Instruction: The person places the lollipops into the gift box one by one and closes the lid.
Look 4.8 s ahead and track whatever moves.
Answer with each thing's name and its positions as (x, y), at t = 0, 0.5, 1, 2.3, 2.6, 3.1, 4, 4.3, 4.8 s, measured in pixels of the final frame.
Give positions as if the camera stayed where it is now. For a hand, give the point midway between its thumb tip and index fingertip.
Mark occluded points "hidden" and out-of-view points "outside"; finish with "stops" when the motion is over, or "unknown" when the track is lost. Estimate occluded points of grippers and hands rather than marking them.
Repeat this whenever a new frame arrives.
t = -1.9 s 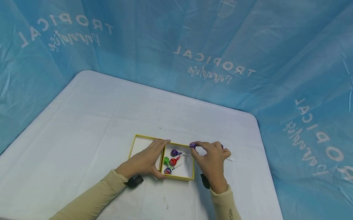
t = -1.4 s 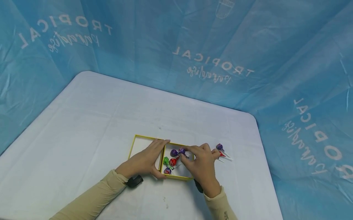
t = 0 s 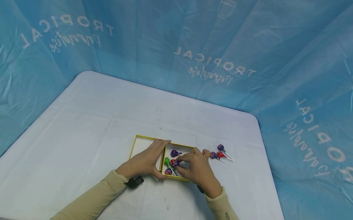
purple lollipop: (175, 163) (174, 167) (174, 168) (175, 171) stops
right hand: (176, 166) (175, 170) (175, 171) (184, 160) (190, 158) (203, 151) (214, 150) (214, 151) (214, 153)

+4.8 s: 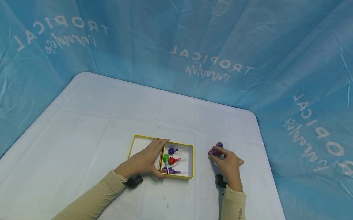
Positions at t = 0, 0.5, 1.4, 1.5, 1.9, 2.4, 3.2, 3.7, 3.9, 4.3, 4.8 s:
purple and pink lollipop: (212, 152) (213, 152) (211, 152) (210, 151) (206, 149) (200, 148) (191, 151) (184, 154) (182, 154) (178, 156) (175, 158)
right hand: (212, 153) (214, 152) (212, 153) (210, 153) (206, 151) (200, 149) (191, 152) (184, 155) (183, 156) (178, 158) (175, 159)

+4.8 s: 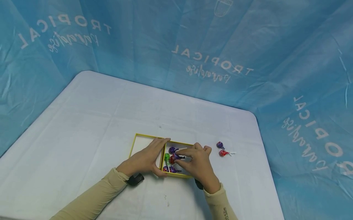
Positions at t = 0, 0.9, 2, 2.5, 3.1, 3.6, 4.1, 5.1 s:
purple and pink lollipop: (175, 157) (174, 159) (175, 165) stops
right hand: (175, 158) (174, 161) (173, 169) (175, 168) (182, 165) (200, 156) (219, 152) (223, 153)

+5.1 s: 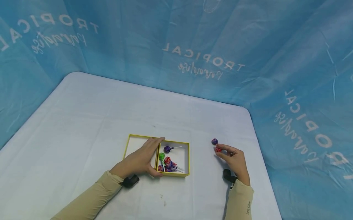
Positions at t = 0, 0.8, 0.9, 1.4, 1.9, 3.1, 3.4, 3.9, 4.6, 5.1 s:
red lollipop: (218, 149) (218, 150) (218, 150) (217, 152) (215, 151) (200, 146) (195, 147) (187, 148) (174, 155) (170, 160)
right hand: (218, 150) (220, 151) (220, 151) (218, 153) (217, 153) (202, 148) (195, 148) (187, 150) (174, 156) (169, 162)

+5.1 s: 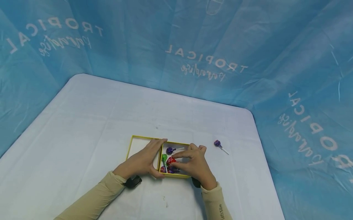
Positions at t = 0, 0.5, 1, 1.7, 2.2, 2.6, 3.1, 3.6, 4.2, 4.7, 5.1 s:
right hand: (172, 163) (171, 162) (172, 160) (173, 160) (173, 160) (173, 161) (174, 161) (178, 158) (195, 153) (200, 149) (209, 144)

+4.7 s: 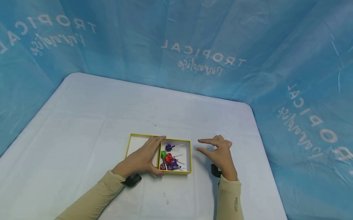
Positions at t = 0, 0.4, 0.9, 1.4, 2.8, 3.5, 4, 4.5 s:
purple lollipop: (216, 139) (216, 139) (216, 139) (216, 139) (216, 139) (211, 139) (202, 137) (196, 136)
right hand: (199, 146) (208, 141) (214, 137) (218, 137) (217, 139) (211, 138) (202, 138) (196, 136)

